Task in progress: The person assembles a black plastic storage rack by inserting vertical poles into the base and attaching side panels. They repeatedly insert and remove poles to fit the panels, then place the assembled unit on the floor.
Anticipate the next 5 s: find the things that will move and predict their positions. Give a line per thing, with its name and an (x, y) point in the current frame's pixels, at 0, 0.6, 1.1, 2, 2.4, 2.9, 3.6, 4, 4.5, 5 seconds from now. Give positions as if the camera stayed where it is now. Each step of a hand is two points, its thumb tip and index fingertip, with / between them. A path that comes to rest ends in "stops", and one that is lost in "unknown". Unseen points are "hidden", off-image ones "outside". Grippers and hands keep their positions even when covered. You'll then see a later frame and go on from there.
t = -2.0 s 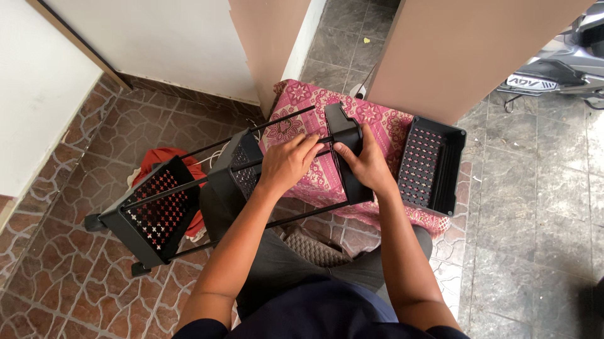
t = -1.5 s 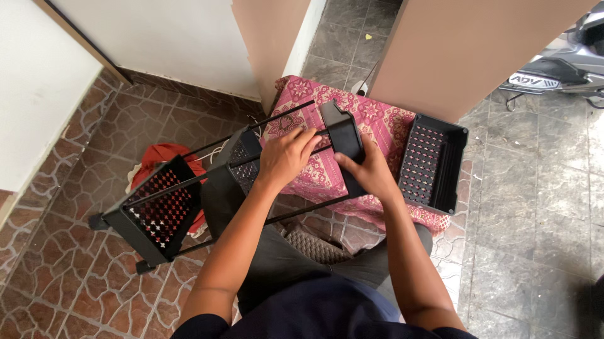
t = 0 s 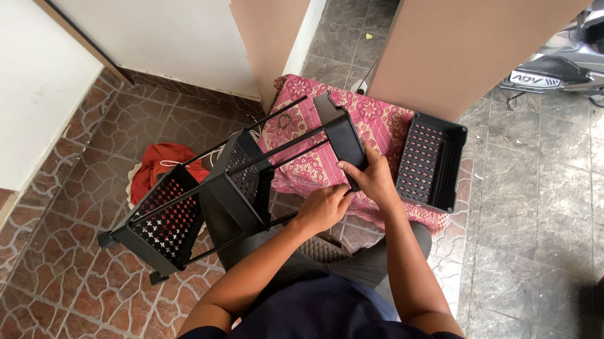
black wheeled storage rack: (236, 184) (235, 186) (234, 180) (233, 178) (233, 177) (245, 170) (263, 146) (273, 133) stops
left hand: (351, 195)/(346, 195) (351, 192)/(346, 187) (309, 134)/(302, 133) (318, 148)/(309, 147) (318, 149)/(308, 150) (332, 137)/(325, 134) (350, 197)/(344, 193) (358, 196)/(354, 190) stops
right hand: (338, 164)/(352, 152) (331, 169)/(351, 159) (329, 164)/(346, 151) (332, 143)/(344, 134) (331, 145)/(343, 130) (360, 167)/(357, 160) (382, 163)/(377, 159) (398, 164)/(398, 155) (395, 165)/(407, 153) (393, 165)/(405, 155)

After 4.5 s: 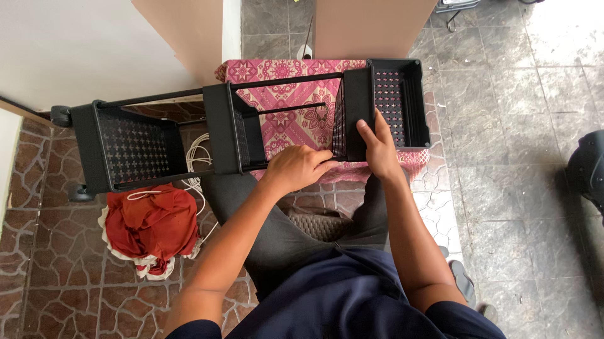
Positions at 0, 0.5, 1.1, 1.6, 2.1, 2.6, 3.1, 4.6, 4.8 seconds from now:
left hand: (335, 164)/(324, 163) (336, 167)/(325, 165) (336, 169)/(331, 163) (336, 166)/(324, 166) (325, 78)/(320, 74) (324, 80)/(315, 81) (324, 84)/(314, 86) (335, 92)/(323, 62) (332, 162)/(316, 150)
right hand: (361, 123)/(369, 107) (359, 124)/(368, 109) (344, 132)/(354, 122) (340, 131)/(349, 121) (340, 130)/(349, 119) (340, 130)/(350, 122) (338, 135)/(349, 123) (357, 122)/(352, 112) (358, 119)/(356, 109)

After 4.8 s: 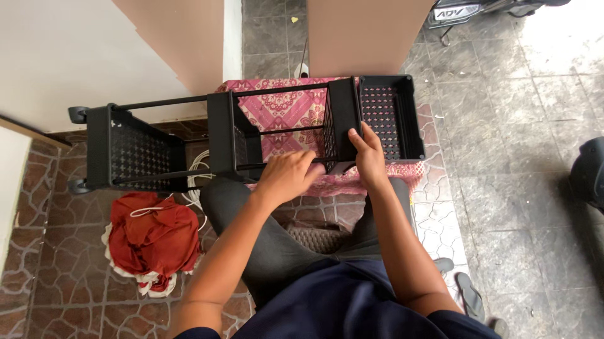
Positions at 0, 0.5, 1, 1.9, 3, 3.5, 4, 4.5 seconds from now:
black wheeled storage rack: (225, 135) (224, 137) (227, 135) (232, 134) (258, 129) (250, 132) (238, 155) (237, 155)
left hand: (326, 172)/(311, 161) (322, 165)/(315, 159) (264, 166)/(230, 165) (251, 151)/(220, 143) (277, 158)/(259, 140) (298, 161)/(295, 153) (323, 149)/(317, 141) (323, 146)/(317, 138)
right hand: (351, 131)/(350, 121) (352, 132)/(361, 124) (352, 148)/(344, 146) (349, 167)/(350, 175) (359, 162)/(357, 177) (364, 142)/(365, 164) (367, 131)/(358, 137) (365, 128)/(355, 130)

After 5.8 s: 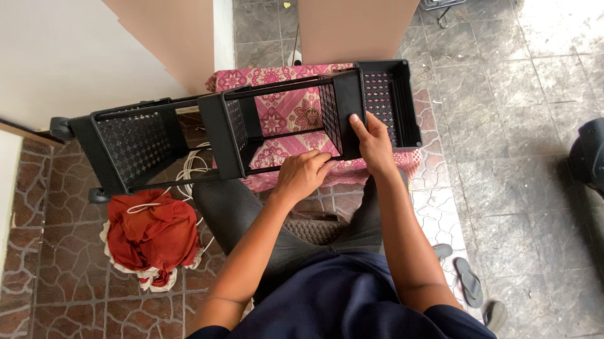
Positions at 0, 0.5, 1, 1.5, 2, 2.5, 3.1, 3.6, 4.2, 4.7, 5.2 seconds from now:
black wheeled storage rack: (224, 137) (222, 134) (226, 138) (228, 141) (237, 133) (235, 141) (231, 161) (231, 160) (228, 153) (223, 143) (230, 139)
left hand: (333, 163)/(328, 159) (334, 162)/(329, 160) (336, 163)/(328, 161) (343, 173)/(335, 172) (336, 173)/(334, 166) (338, 176)/(334, 169) (312, 121)/(298, 119) (319, 130)/(304, 123) (321, 122)/(301, 119) (321, 137)/(308, 108) (325, 173)/(319, 170)
right hand: (353, 115)/(345, 114) (354, 115)/(346, 117) (354, 117)/(345, 118) (358, 131)/(355, 118) (369, 133)/(368, 117) (367, 133)/(373, 118) (374, 131)/(383, 105) (367, 111)/(352, 104) (364, 112)/(367, 86) (360, 136)/(363, 116) (362, 127)/(363, 108)

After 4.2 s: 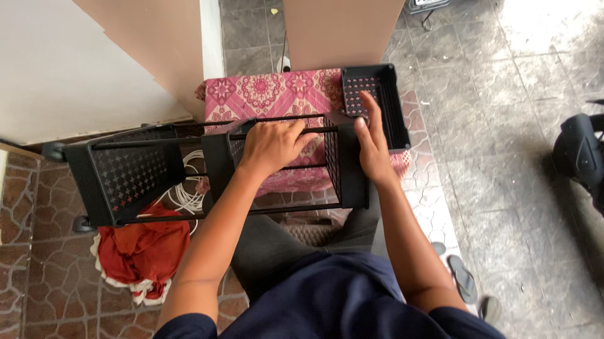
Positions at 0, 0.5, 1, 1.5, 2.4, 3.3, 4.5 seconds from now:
black wheeled storage rack: (225, 171) (219, 161) (226, 156) (229, 146) (226, 142) (219, 142) (188, 157)
left hand: (316, 137)/(296, 134) (317, 153)/(303, 125) (322, 187)/(315, 184) (324, 186)/(317, 179) (309, 178)/(284, 180) (317, 179)/(297, 160) (316, 188)/(301, 149)
right hand: (357, 126)/(359, 101) (354, 149)/(357, 129) (356, 140)/(356, 122) (362, 146)/(359, 137) (358, 146)/(359, 143) (339, 156)/(336, 166) (328, 196)/(320, 179)

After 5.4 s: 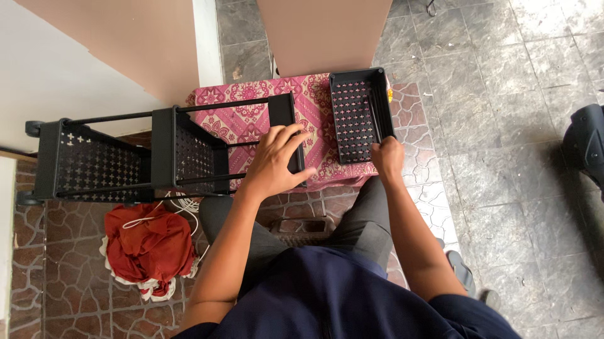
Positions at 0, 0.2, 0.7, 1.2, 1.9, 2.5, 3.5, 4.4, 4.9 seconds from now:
black wheeled storage rack: (173, 151) (170, 148) (169, 147) (173, 146) (166, 147) (202, 164) (251, 132) (316, 140) (308, 140)
black pole: (374, 121) (380, 116) (361, 155) (377, 126) (375, 118) (342, 145) (373, 118) (420, 96) (412, 77)
left hand: (312, 171)/(308, 134) (311, 176)/(308, 135) (312, 176)/(310, 146) (310, 135)/(268, 97) (302, 142)/(265, 103) (296, 156)/(255, 113) (225, 156)/(201, 105) (225, 148)/(231, 122) (193, 122)/(219, 119)
right hand: (378, 144)/(382, 147) (395, 146)/(395, 144) (409, 171)/(402, 164) (408, 154)/(406, 149) (376, 145)/(379, 146) (324, 163)/(328, 167) (353, 164)/(359, 161) (406, 161)/(412, 157) (418, 131)/(419, 149)

